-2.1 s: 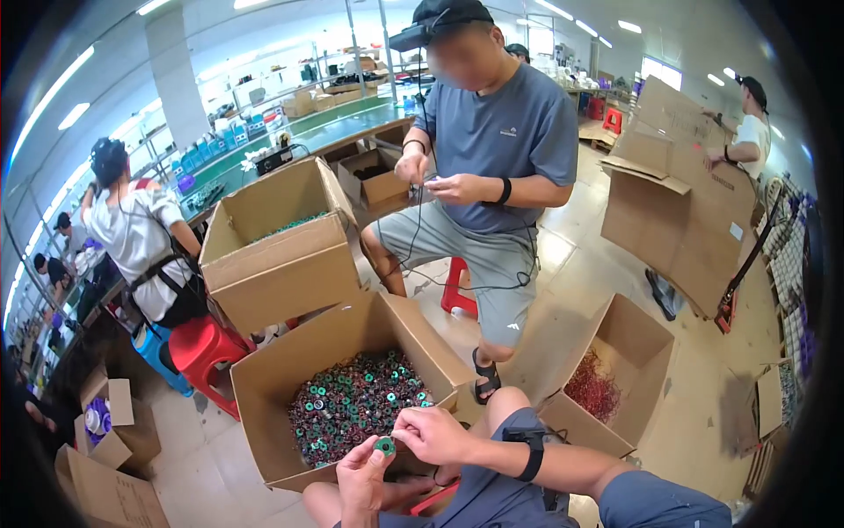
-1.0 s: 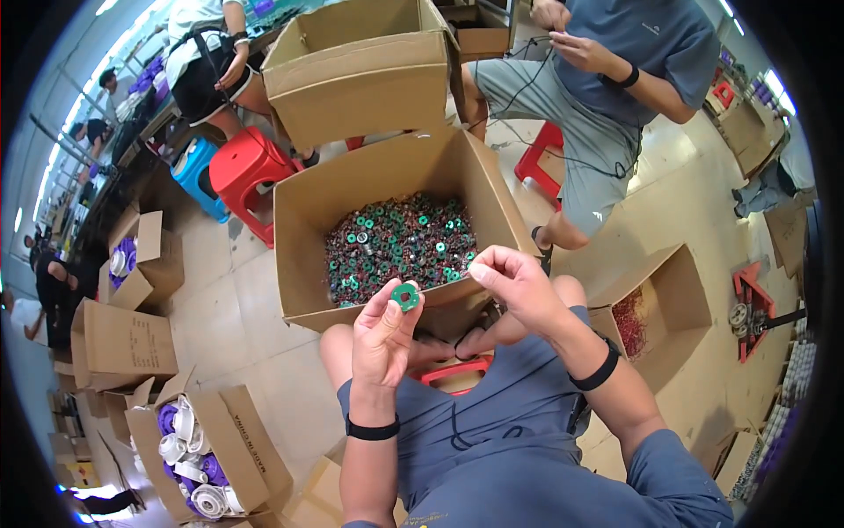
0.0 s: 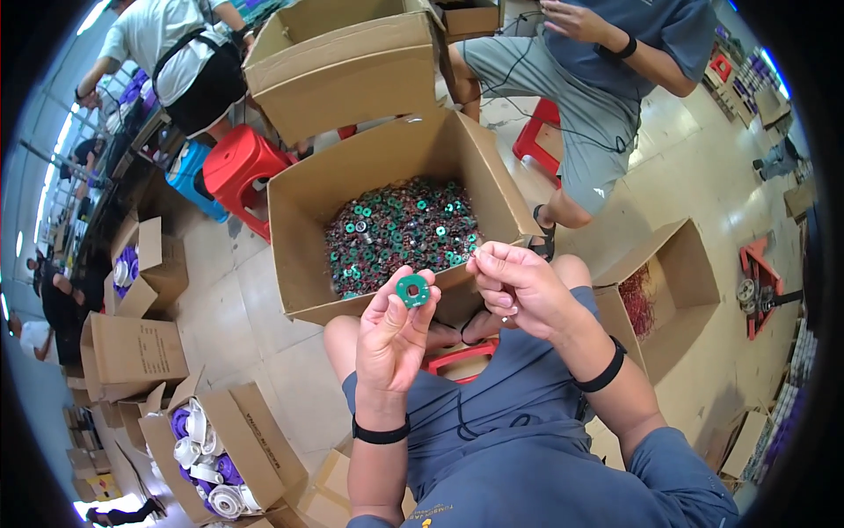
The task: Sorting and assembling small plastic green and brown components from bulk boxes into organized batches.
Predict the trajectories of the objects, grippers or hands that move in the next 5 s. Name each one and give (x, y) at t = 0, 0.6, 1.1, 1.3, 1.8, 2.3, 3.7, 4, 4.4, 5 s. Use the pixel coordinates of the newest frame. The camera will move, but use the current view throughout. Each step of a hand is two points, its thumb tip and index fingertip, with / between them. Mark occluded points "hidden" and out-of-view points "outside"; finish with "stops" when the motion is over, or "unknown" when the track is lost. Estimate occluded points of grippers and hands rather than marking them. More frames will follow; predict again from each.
green round motor component: (413, 290) (245, 219) (348, 73) (359, 36) hidden hidden hidden hidden hidden hidden
green round motor component: hidden hidden hidden hidden hidden hidden hidden hidden (467, 335) (475, 350)
left hand: (390, 299)/(403, 267) (241, 221)/(248, 213) (337, 73)/(342, 74) (348, 36)/(348, 34) (384, 123)/(392, 121) (392, 257)/(385, 257) (443, 234)/(440, 230) (480, 313)/(481, 302) (448, 324)/(465, 314) (460, 351)/(463, 337)
right hand: (483, 252)/(476, 270) (543, 285)/(538, 295) (521, 298)/(516, 307) (527, 299)/(519, 305) (608, 276)/(601, 273) (575, 263)/(577, 257) (481, 262)/(470, 273) (464, 281)/(455, 288) (478, 344)/(476, 355) (492, 347)/(496, 343)

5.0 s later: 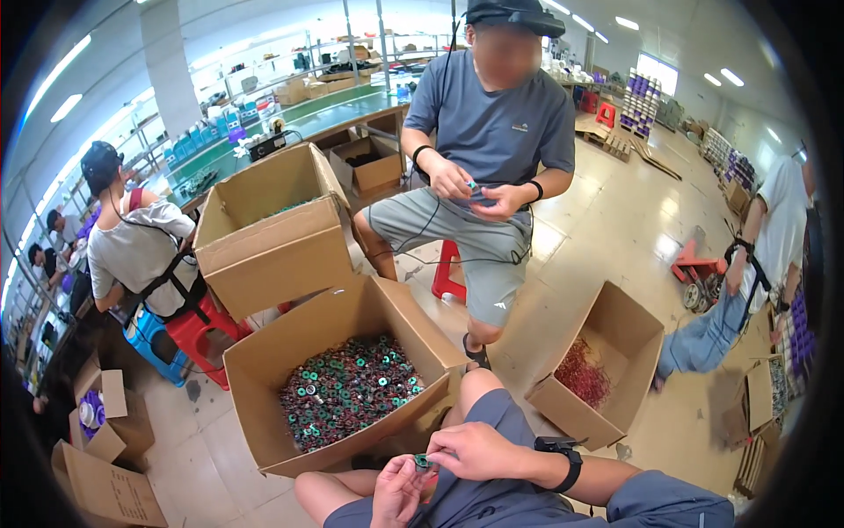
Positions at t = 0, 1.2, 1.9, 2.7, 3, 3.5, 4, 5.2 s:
green round motor component: (422, 462) (416, 444) (411, 439) (403, 440) (398, 439) (403, 442) (391, 448) (398, 448)
left hand: (412, 466)/(412, 456) (416, 450)/(406, 438) (414, 447)/(403, 435) (404, 447)/(392, 438) (400, 445)/(387, 435) (399, 445)/(389, 443) (390, 453)/(374, 458) (399, 449)/(375, 458)
right hand: (432, 456)/(436, 452) (432, 441)/(436, 438) (429, 434)/(432, 434) (421, 432)/(425, 432) (417, 435)/(419, 434) (413, 432)/(424, 434) (405, 442)/(415, 444) (413, 441)/(421, 443)

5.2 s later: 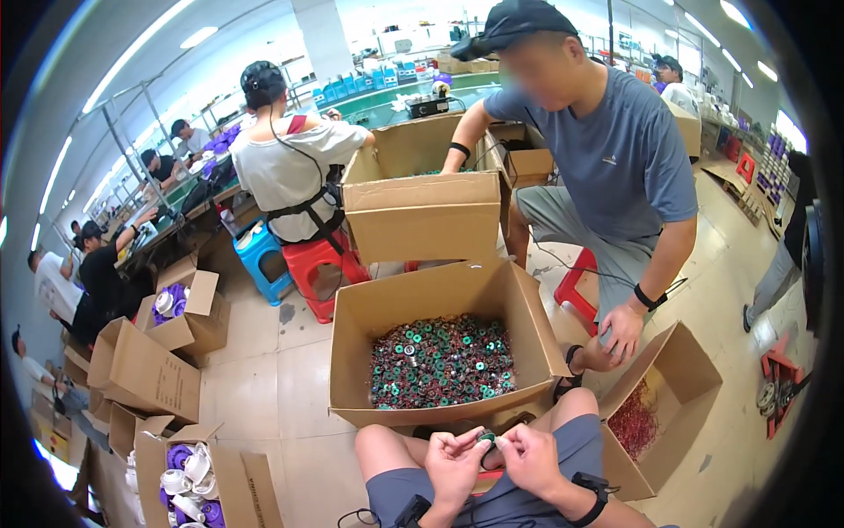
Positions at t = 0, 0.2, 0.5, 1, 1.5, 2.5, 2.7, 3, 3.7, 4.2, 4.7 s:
green round motor component: (487, 440) (490, 437) (485, 439) (483, 440) (484, 433) (480, 429) (483, 426) (482, 435) (404, 391) (335, 275) (420, 327)
left hand: (487, 441)/(460, 442) (485, 444)/(458, 444) (480, 443)/(454, 442) (478, 447)/(454, 445) (478, 440)/(450, 441) (477, 435)/(445, 440) (480, 435)/(447, 440) (473, 443)/(440, 446) (391, 399)/(391, 389) (331, 293)/(326, 285) (415, 342)/(416, 342)
right hand: (504, 438)/(510, 442) (502, 435)/(508, 438) (496, 439)/(504, 441) (499, 440)/(502, 437) (502, 433)/(505, 432) (497, 431)/(501, 429) (497, 432)/(501, 431) (495, 431)/(499, 431) (573, 404)/(568, 409) (577, 401)/(576, 406) (574, 387)/(572, 392)

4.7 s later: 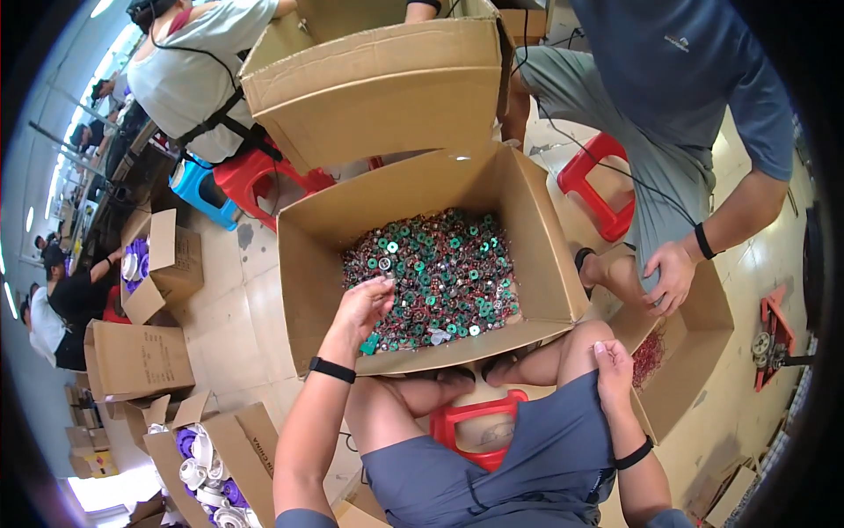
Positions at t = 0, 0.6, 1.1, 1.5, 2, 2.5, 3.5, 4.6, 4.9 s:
green round motor component: (389, 277) (297, 104) (449, 306) (426, 429) outside (346, 521) outside stops
left hand: (387, 282)/(388, 280) (307, 124)/(299, 113) (463, 311)/(451, 302) (437, 425)/(434, 417) (347, 518)/(341, 522) (353, 512)/(341, 517) (306, 425)/(302, 412) (427, 322)/(420, 322) (427, 308)/(416, 315)
right hand: (599, 345)/(595, 351) (587, 336)/(589, 342) (593, 328)/(595, 334) (599, 322)/(601, 322) (590, 308)/(594, 306) (591, 336)/(594, 336) (683, 371)/(677, 372) (591, 361)/(613, 339) (591, 359)/(612, 339)

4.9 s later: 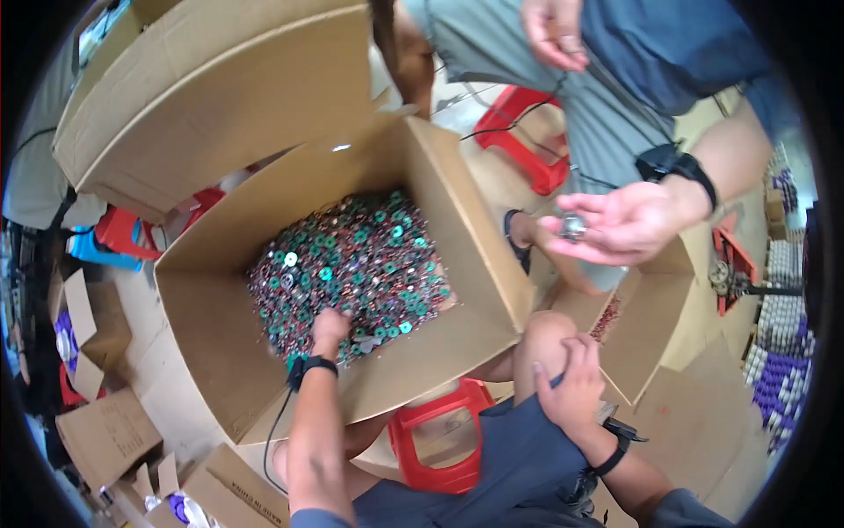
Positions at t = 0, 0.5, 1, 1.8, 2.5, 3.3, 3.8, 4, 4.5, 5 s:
green round motor component: hidden (408, 426) (467, 519) (488, 527) (477, 511) (477, 507) (456, 504) (436, 495) (416, 477) (421, 474)
left hand: (351, 312)/(342, 320) (429, 447)/(432, 447) (422, 523)/(457, 503) (475, 524)/(478, 501) (477, 516)/(464, 500) (475, 503)/(462, 487) (462, 503)/(448, 488) (441, 492)/(424, 476) (423, 475)/(404, 457) (428, 471)/(410, 453)
right hand: (549, 367)/(573, 341) (460, 434)/(438, 436) (483, 521)/(483, 519) outside (502, 505)/(508, 500) (500, 509)/(507, 508) (476, 504)/(498, 506) (459, 497)/(483, 501) (441, 482)/(466, 488) (448, 481)/(473, 487)

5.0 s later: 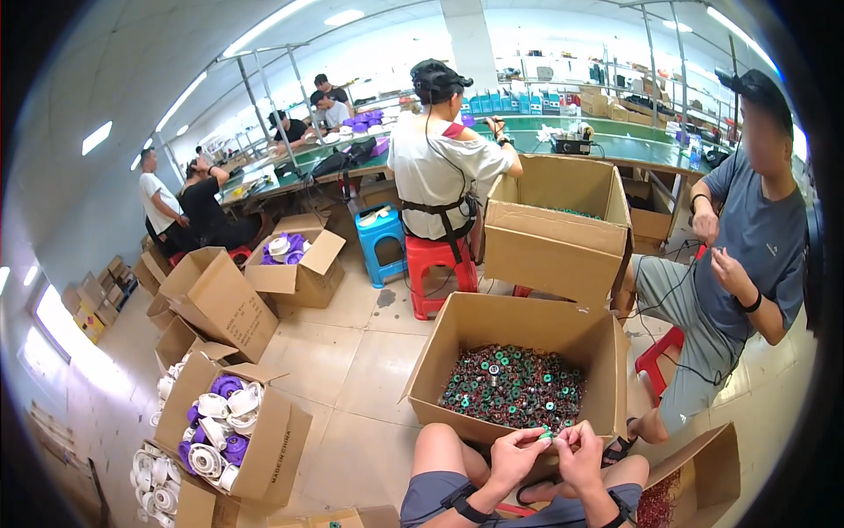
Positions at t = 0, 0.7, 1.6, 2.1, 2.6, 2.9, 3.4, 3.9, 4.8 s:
green round motor component: (547, 434) (534, 448) (556, 435) (553, 432) (555, 427) (554, 434) (523, 434) (417, 442) outside
left hand: (546, 442)/(542, 431) (535, 451)/(530, 441) (555, 438)/(553, 426) (553, 435)/(550, 423) (551, 433)/(547, 424) (552, 439)/(548, 431) (519, 437)/(514, 430) (417, 446)/(413, 435) outside
right hand: (561, 439)/(575, 441) (547, 451)/(549, 457) (570, 437)/(572, 440) (567, 435)/(570, 438) (564, 432)/(567, 438) (566, 440)/(570, 445) (653, 432)/(647, 438) (686, 485)/(684, 491) (648, 445)/(652, 437)

